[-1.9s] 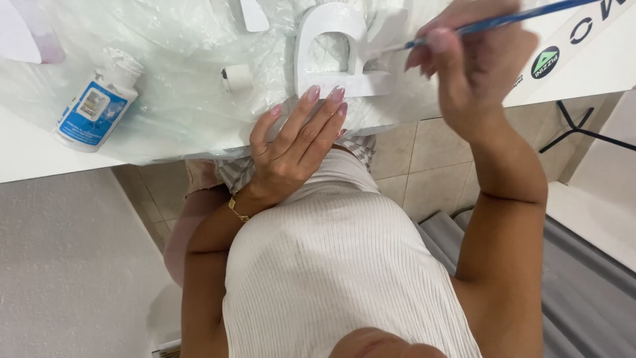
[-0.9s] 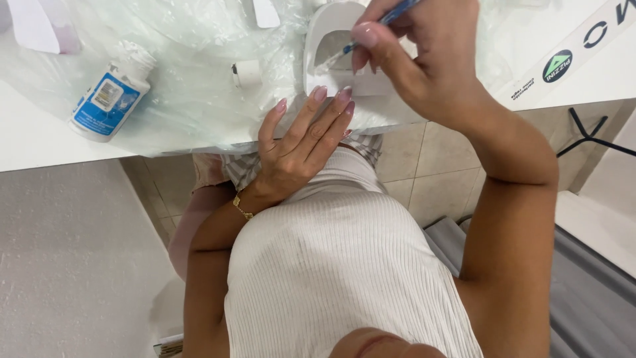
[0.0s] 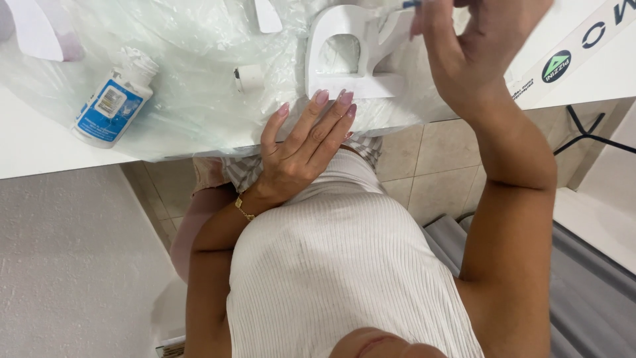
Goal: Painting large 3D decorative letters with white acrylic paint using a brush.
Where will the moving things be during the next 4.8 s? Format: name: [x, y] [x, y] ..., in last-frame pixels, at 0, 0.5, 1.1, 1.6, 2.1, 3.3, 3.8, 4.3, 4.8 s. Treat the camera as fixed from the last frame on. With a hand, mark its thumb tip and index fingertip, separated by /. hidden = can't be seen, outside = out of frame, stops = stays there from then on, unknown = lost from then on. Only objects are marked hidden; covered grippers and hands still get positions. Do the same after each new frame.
blue paintbrush: [415, 4] [454, 7] [489, 40] [507, 91] [438, 106] [507, 118] [474, 123] [451, 112] [479, 121]
left hand: [348, 108]/[351, 107] [347, 113]/[352, 108] [348, 110]/[352, 109] [349, 123]/[354, 109] [320, 131]/[320, 128] [325, 139]/[320, 116] stops
right hand: outside outside/[419, 13] [410, 19]/[400, 26] [479, 71]/[471, 64] [421, 100]/[419, 99] [479, 104]/[477, 108] [437, 102]/[435, 105] [432, 103]/[427, 100] [443, 103]/[431, 100]

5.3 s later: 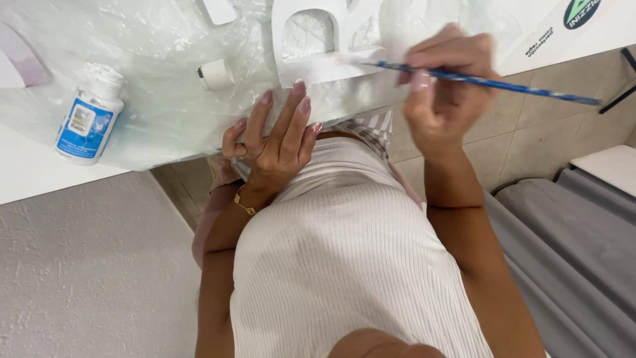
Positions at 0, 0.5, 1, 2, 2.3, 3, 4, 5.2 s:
blue paintbrush: [465, 79] [478, 96] [501, 94] [538, 75] [507, 88] [339, 157] [334, 191] [409, 107]
white paint bottle with blue label: [89, 118] [89, 118] [89, 118] [89, 118] [89, 118] [141, 139] [174, 150] [123, 134]
left hand: [311, 128]/[305, 105] [313, 127]/[305, 104] [315, 127]/[305, 103] [318, 139]/[303, 110] [194, 115]/[153, 100] [149, 138]/[114, 145] [177, 148]/[154, 154] [297, 146]/[289, 119]
right hand: [420, 64]/[415, 63] [439, 75]/[425, 73] [462, 78]/[454, 72] [541, 64]/[535, 60] [502, 79]/[503, 74] [335, 152]/[319, 147] [313, 190]/[289, 185] [387, 98]/[368, 98]

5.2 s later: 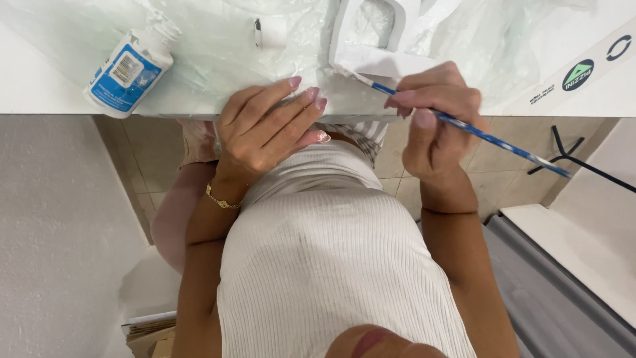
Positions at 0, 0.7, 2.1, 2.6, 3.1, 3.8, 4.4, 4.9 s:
blue paintbrush: [449, 119] [463, 113] hidden hidden hidden [412, 180] [393, 187] [464, 137]
white paint bottle with blue label: [131, 68] [131, 68] [131, 68] [147, 64] [150, 88] [215, 84] [222, 87] [188, 87]
left hand: [327, 132]/[322, 104] [327, 128]/[323, 105] [299, 142]/[289, 112] [168, 79]/[119, 59] [181, 99]/[121, 80] [228, 86]/[177, 86] [239, 82]/[193, 103] [212, 106]/[150, 96]
right hand: [433, 106]/[408, 102] [435, 93]/[403, 93] outside unknown

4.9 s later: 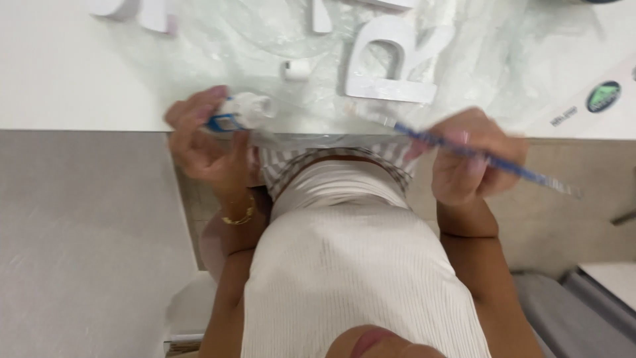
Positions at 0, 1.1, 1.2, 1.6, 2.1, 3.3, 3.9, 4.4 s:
blue paintbrush: [462, 149] [462, 125] [442, 122] [437, 126] [454, 134] [439, 124] [443, 117] [441, 110]
white paint bottle with blue label: [237, 112] [237, 85] [238, 85] [234, 87] [236, 88] stops
left hand: [250, 123]/[208, 115] [241, 91]/[214, 80] [240, 90]/[214, 79] [238, 89]/[213, 83] [238, 93]/[213, 84] stops
right hand: [470, 159]/[439, 137] [457, 112]/[433, 110] [429, 109]/[410, 104] [397, 109]/[390, 110] [407, 112]/[403, 114] [397, 105]/[394, 102] [397, 99]/[396, 96] [397, 94]/[395, 92]

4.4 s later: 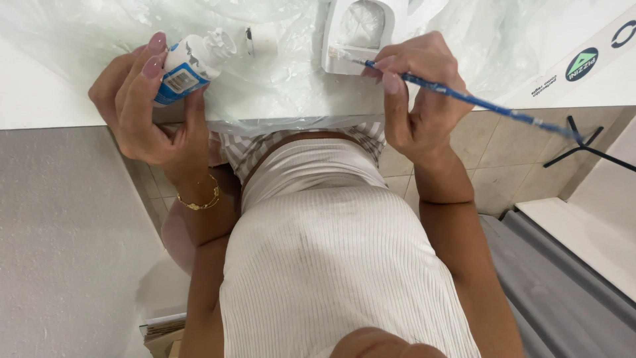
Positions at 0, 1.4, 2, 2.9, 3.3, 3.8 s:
blue paintbrush: [449, 92] [413, 120] [453, 114] [476, 117] [492, 113] [478, 122]
left hand: [194, 72]/[157, 64] [200, 70]/[159, 60] [199, 72]/[160, 65] [200, 68]/[158, 62] [201, 71]/[158, 64] [184, 59]/[160, 63]
right hand: [396, 72]/[393, 69] [382, 77]/[375, 72] [404, 93]/[397, 88] [422, 87]/[414, 88] [432, 78]/[423, 81] [429, 77]/[423, 79]

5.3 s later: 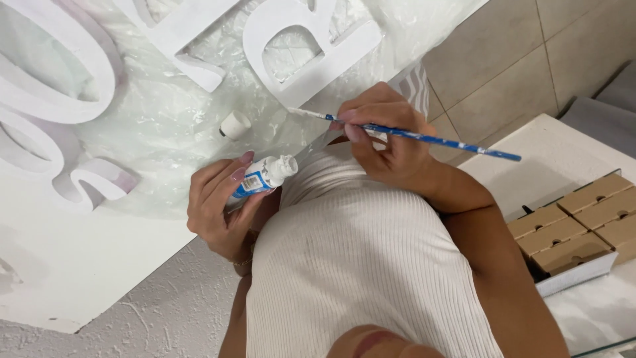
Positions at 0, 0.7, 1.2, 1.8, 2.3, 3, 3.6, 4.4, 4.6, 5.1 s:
blue paintbrush: [402, 133] [516, 101] [494, 45] [529, 99] [513, 130] [423, 81] [429, 77] [441, 133] [460, 109] [498, 95]
white paint bottle with blue label: [257, 179] [257, 179] [251, 184] [220, 186] [214, 201] stops
white 3D letter R: [316, 42] [316, 42] [316, 42] [316, 42] [316, 42] [316, 42] [316, 34] [334, 69] [343, 64] [359, 77]
left hand: [273, 182]/[245, 174] [266, 180]/[235, 173] [257, 182]/[226, 182] [233, 178]/[198, 191] [303, 119]/[278, 95] [336, 156]/[323, 165] [368, 176]/[357, 174] [328, 179]/[293, 188] [330, 166]/[305, 180] [337, 156]/[331, 168]
right hand: [351, 120]/[352, 114] [436, 74]/[436, 78] [430, 43]/[422, 42] [487, 85]/[500, 84] [487, 116]/[492, 118] [388, 97]/[419, 61] [374, 84]/[422, 65] [371, 138]/[429, 153] [376, 119]/[440, 133] [390, 111]/[478, 119]

